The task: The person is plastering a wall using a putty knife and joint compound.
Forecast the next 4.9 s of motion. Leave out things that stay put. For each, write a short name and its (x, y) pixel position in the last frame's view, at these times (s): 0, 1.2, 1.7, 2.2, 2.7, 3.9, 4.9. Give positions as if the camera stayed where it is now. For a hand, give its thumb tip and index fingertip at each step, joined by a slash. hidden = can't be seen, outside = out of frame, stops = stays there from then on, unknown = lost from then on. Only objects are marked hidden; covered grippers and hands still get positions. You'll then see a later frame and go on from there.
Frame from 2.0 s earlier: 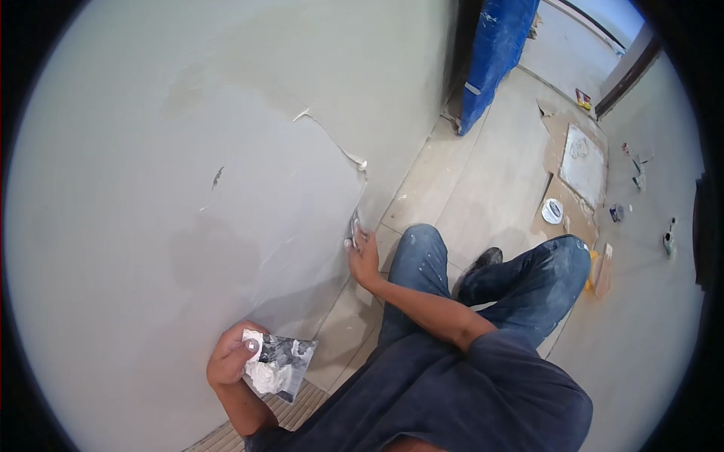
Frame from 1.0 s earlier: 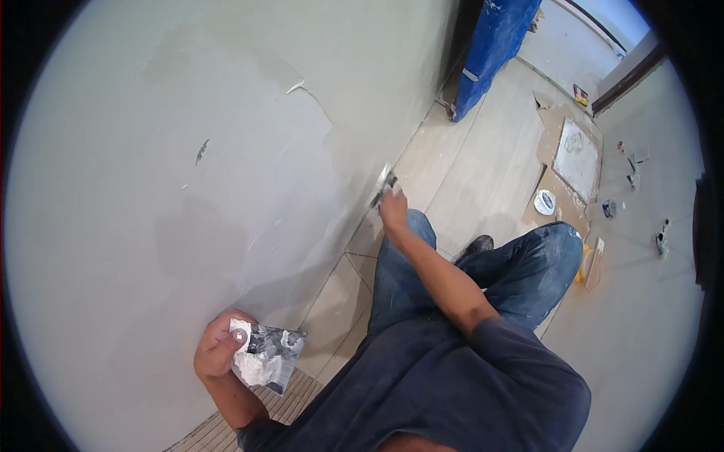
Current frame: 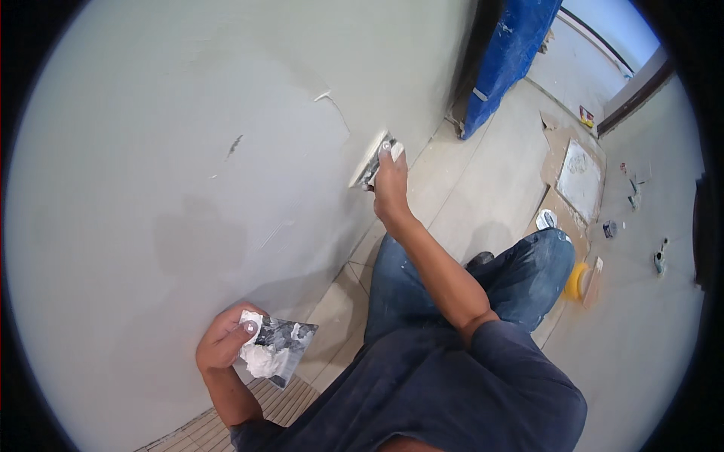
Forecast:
metal putty scraper blade: (372, 160) (355, 150) (353, 233) (371, 205) (263, 145) (358, 228) (298, 213)
metal putty scraper blade: (277, 347) (279, 347) (272, 348) (272, 346) (280, 364) stops
left hand: (251, 321)/(262, 318) (254, 322)/(265, 320) (248, 324)/(258, 321) (247, 319)/(259, 317) (251, 342)/(266, 338) (252, 339)/(264, 334) (252, 336)/(266, 331)
right hand: (386, 144)/(381, 140) (373, 168)/(348, 151) (352, 234)/(358, 219) (370, 199)/(370, 196) (244, 192)/(270, 140) (363, 234)/(363, 217) (314, 236)/(311, 198)

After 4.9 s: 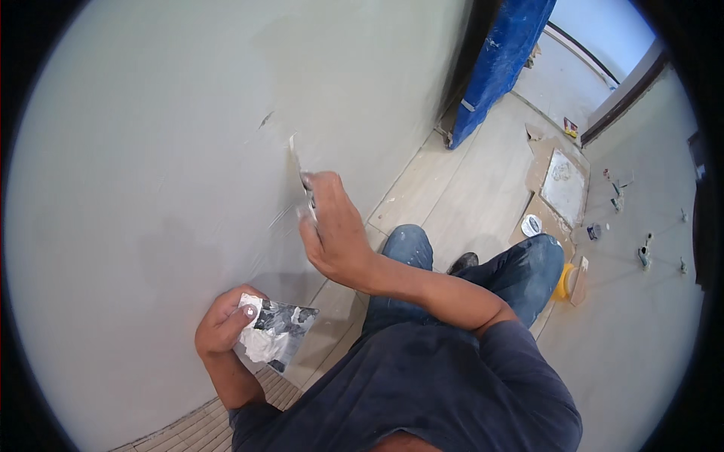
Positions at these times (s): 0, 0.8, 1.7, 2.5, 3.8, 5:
metal putty scraper blade: (304, 186) (312, 60) (374, 232) (399, 258) (387, 268) (418, 167)
metal putty scraper blade: (277, 331) (274, 334) (267, 337) (362, 255) (355, 249) (131, 361)
left hand: (252, 305)/(265, 302) (247, 308)/(258, 307) (241, 309)/(246, 307) (344, 261)/(346, 252) (348, 235)/(349, 244) (107, 348)/(106, 345)
right hand: (316, 208)/(316, 173) (365, 84)/(334, 58) (374, 235)/(372, 221) (417, 264)/(404, 259) (391, 250)/(380, 254) (425, 165)/(421, 162)

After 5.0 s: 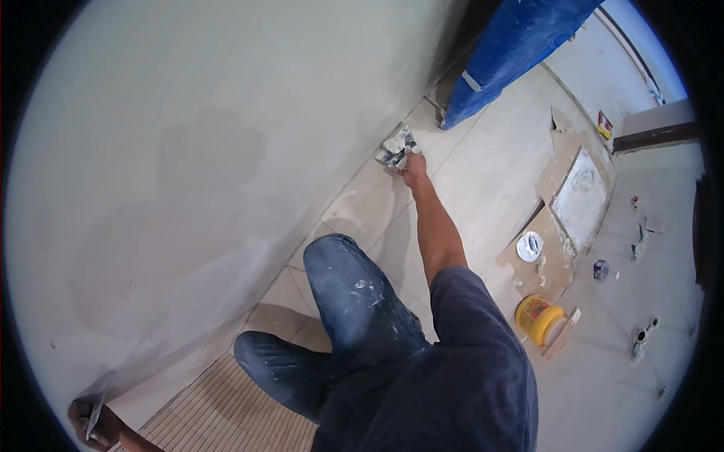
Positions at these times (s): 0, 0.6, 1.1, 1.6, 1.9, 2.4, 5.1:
metal putty scraper blade: (396, 147) (355, 129) (386, 150) (376, 133) (378, 158) (395, 134) (384, 140)
metal putty scraper blade: (98, 407) (96, 386) (93, 393) (97, 400) (97, 399) (101, 405) hidden
right hand: (406, 145)/(402, 139) (356, 140)/(366, 128) (397, 142)/(392, 144) (379, 138)/(378, 132) (396, 153)/(391, 150) (405, 117)/(399, 118) (411, 135)/(400, 123)

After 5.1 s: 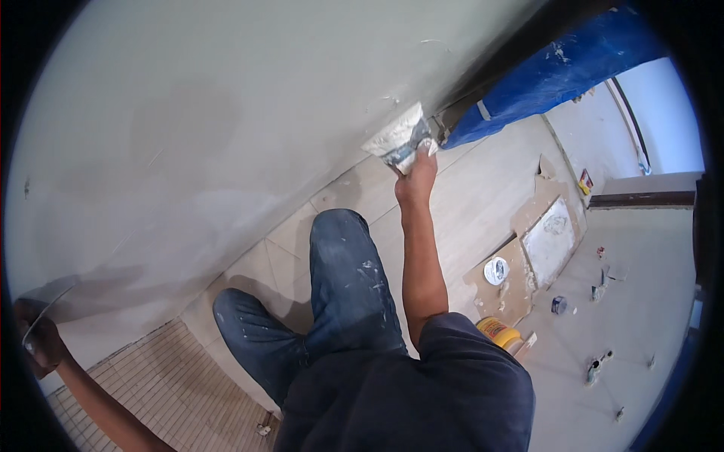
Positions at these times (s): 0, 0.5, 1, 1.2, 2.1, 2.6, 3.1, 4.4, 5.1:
metal putty scraper blade: (402, 138) (367, 168) (391, 119) (378, 86) (359, 170) (321, 152) (350, 186) (347, 178) (275, 196)
metal putty scraper blade: hidden hidden (48, 308) (49, 292) (47, 316) (47, 286) (44, 308) (44, 315) (45, 289)
right hand: (426, 139)/(418, 128) (380, 158)/(375, 157) (405, 113)/(397, 116) (367, 89)/(389, 90) (368, 161)/(366, 158) (328, 168)/(335, 149) (359, 180)/(358, 179) (355, 168)/(352, 166) (284, 206)/(294, 193)

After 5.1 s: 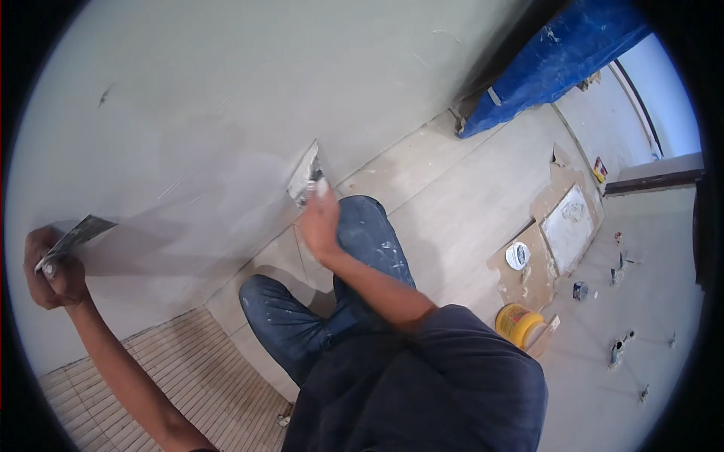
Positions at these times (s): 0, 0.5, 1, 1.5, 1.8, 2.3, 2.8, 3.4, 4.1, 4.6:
metal putty scraper blade: (307, 175) (395, 159) (404, 132) (343, 74) (406, 116) (434, 133) (440, 121) (451, 32) (437, 138) (421, 132)
metal putty scraper blade: (75, 241) (67, 270) (68, 260) (82, 230) (77, 244) (68, 278) (65, 284) (80, 244) (67, 275) (64, 290)
left hand: (46, 241)/(52, 237) (43, 267)/(47, 271) (43, 264)/(44, 257) (51, 248)/(54, 235) (46, 249)/(52, 236) (40, 285)/(45, 284) (35, 293)/(42, 300) (51, 252)/(56, 245) (40, 276)/(45, 275) (38, 295)/(42, 295)
right hand: (316, 183)/(325, 173) (401, 152)/(399, 148) (411, 127)/(407, 124) (350, 104)/(361, 74) (421, 120)/(415, 111) (441, 129)/(440, 126) (443, 110)/(439, 112) (441, 47)/(455, 36) (449, 132)/(444, 131) (429, 120)/(425, 121)

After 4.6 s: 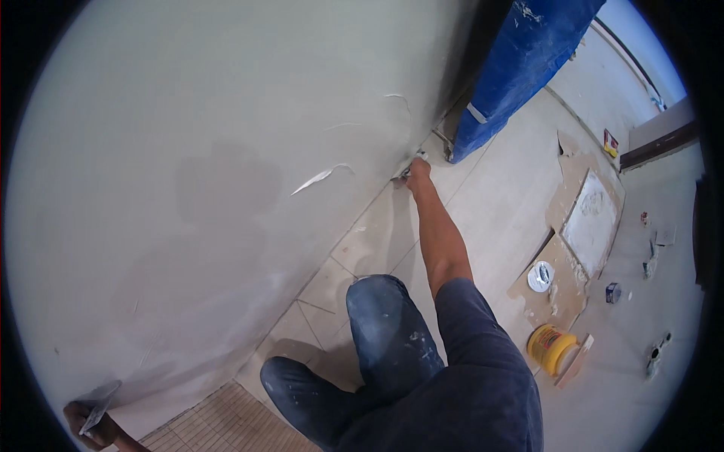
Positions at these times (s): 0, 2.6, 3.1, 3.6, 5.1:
metal putty scraper blade: (408, 166) (391, 202) (392, 212) (397, 178) (397, 170)
right hand: (413, 150)/(410, 152) (400, 195)/(397, 194) (398, 208)/(394, 206) (404, 170)/(398, 172) (396, 172)/(395, 171)

